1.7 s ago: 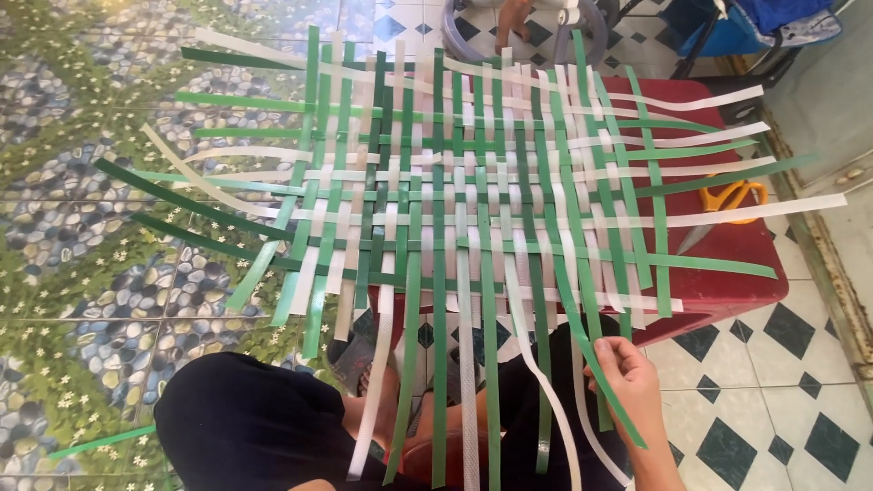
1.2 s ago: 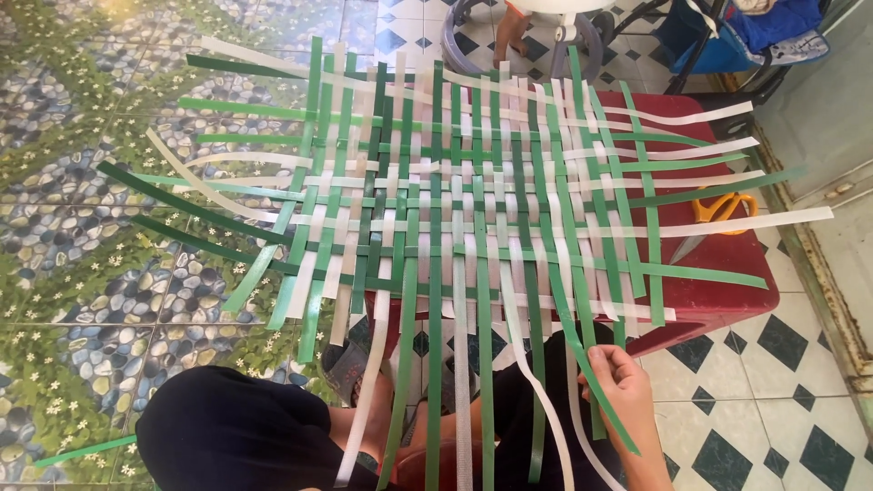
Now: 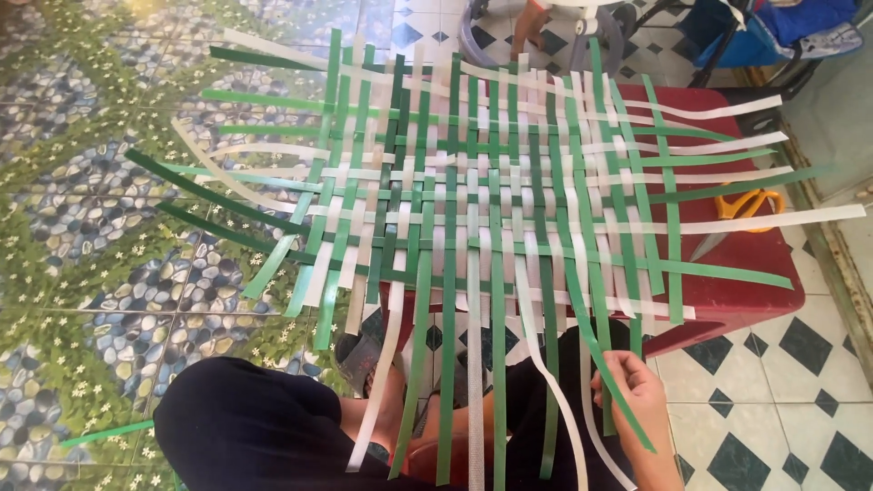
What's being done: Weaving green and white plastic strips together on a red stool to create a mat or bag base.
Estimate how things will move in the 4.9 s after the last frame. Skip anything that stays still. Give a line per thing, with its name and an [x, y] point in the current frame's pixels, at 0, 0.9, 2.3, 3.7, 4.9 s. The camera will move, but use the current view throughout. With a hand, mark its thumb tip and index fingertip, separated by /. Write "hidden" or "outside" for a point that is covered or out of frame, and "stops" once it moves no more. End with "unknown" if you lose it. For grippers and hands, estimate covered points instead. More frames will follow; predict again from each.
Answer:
left hand: [309, 468]/[330, 399] [510, 277]/[494, 230] [541, 300]/[533, 250] stops
right hand: [607, 354]/[595, 367] [622, 349]/[620, 361] [659, 224]/[669, 224] [610, 213]/[652, 201] [566, 227]/[621, 207]

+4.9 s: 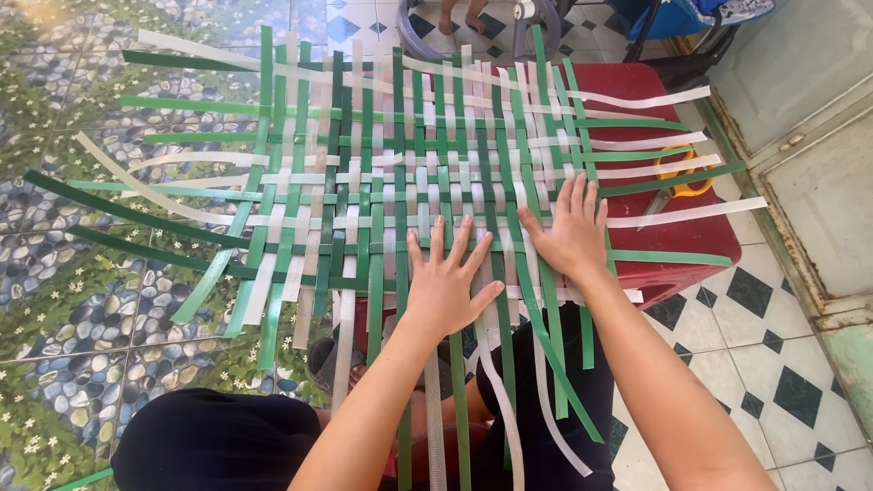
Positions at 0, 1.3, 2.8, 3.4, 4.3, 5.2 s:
right hand: [517, 209]/[568, 184] [507, 249]/[542, 206] [601, 183]/[612, 160] [596, 189]/[607, 170] [537, 197]/[564, 176] [515, 226]/[549, 191]

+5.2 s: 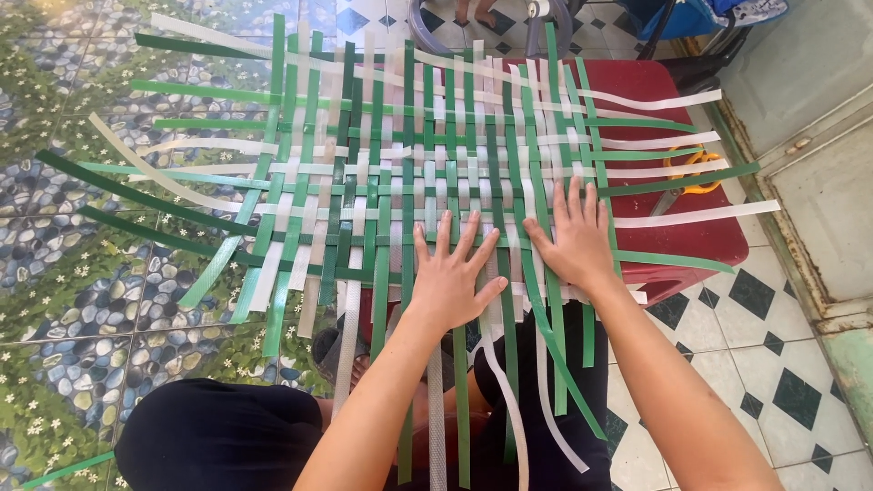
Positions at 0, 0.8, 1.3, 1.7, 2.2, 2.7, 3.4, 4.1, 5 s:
left hand: [507, 281]/[495, 233] [506, 281]/[495, 233] [504, 282]/[495, 235] [503, 284]/[494, 237] [460, 263]/[477, 234] [461, 264]/[475, 233] [463, 264]/[476, 232] [462, 263]/[476, 232] [531, 333]/[475, 230]
right hand: [522, 221]/[557, 187] [516, 243]/[546, 202] [518, 250]/[545, 209] [520, 256]/[545, 215] [627, 310]/[610, 313] [563, 332]/[554, 329] [556, 334]/[547, 333] [596, 334]/[566, 349] [600, 384]/[550, 352]

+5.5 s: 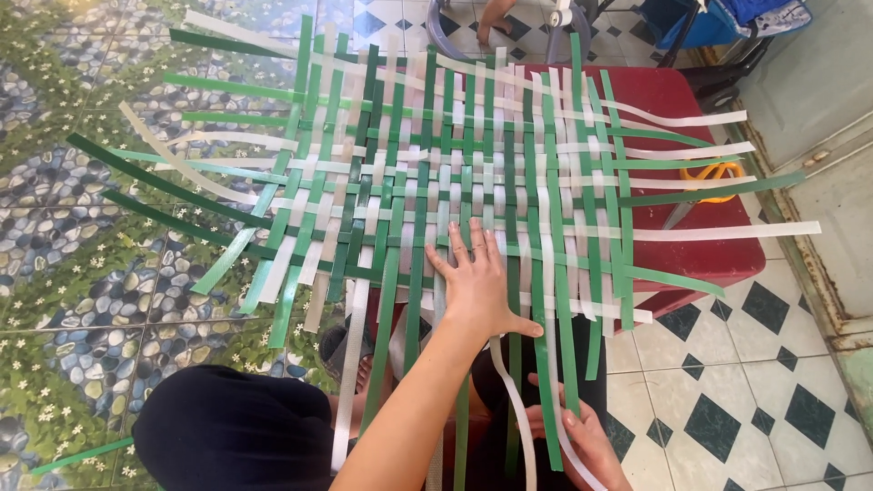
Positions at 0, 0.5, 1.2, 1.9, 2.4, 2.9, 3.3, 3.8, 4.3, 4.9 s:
woven mat of green and white plastic strips: [446, 176] [446, 176] [446, 176] [445, 177] [444, 177] [449, 177] [441, 167] [447, 165] [449, 182] [458, 202]
left hand: [542, 336]/[489, 232] [546, 331]/[490, 232] [124, 331]/[161, 312] [261, 312]/[283, 290] [253, 329]/[275, 306] [298, 331]/[307, 311] [337, 340]/[331, 321] [396, 342]/[400, 331] [424, 375]/[439, 381] [485, 418]/[476, 399]
right hand: [563, 405]/[534, 380] [542, 401]/[526, 383] [693, 336]/[659, 333] [631, 319]/[633, 314] [657, 308]/[662, 303] [685, 264]/[686, 260] [682, 219]/[679, 212] [681, 188]/[678, 181] [687, 208]/[684, 199] [719, 170]/[716, 175]

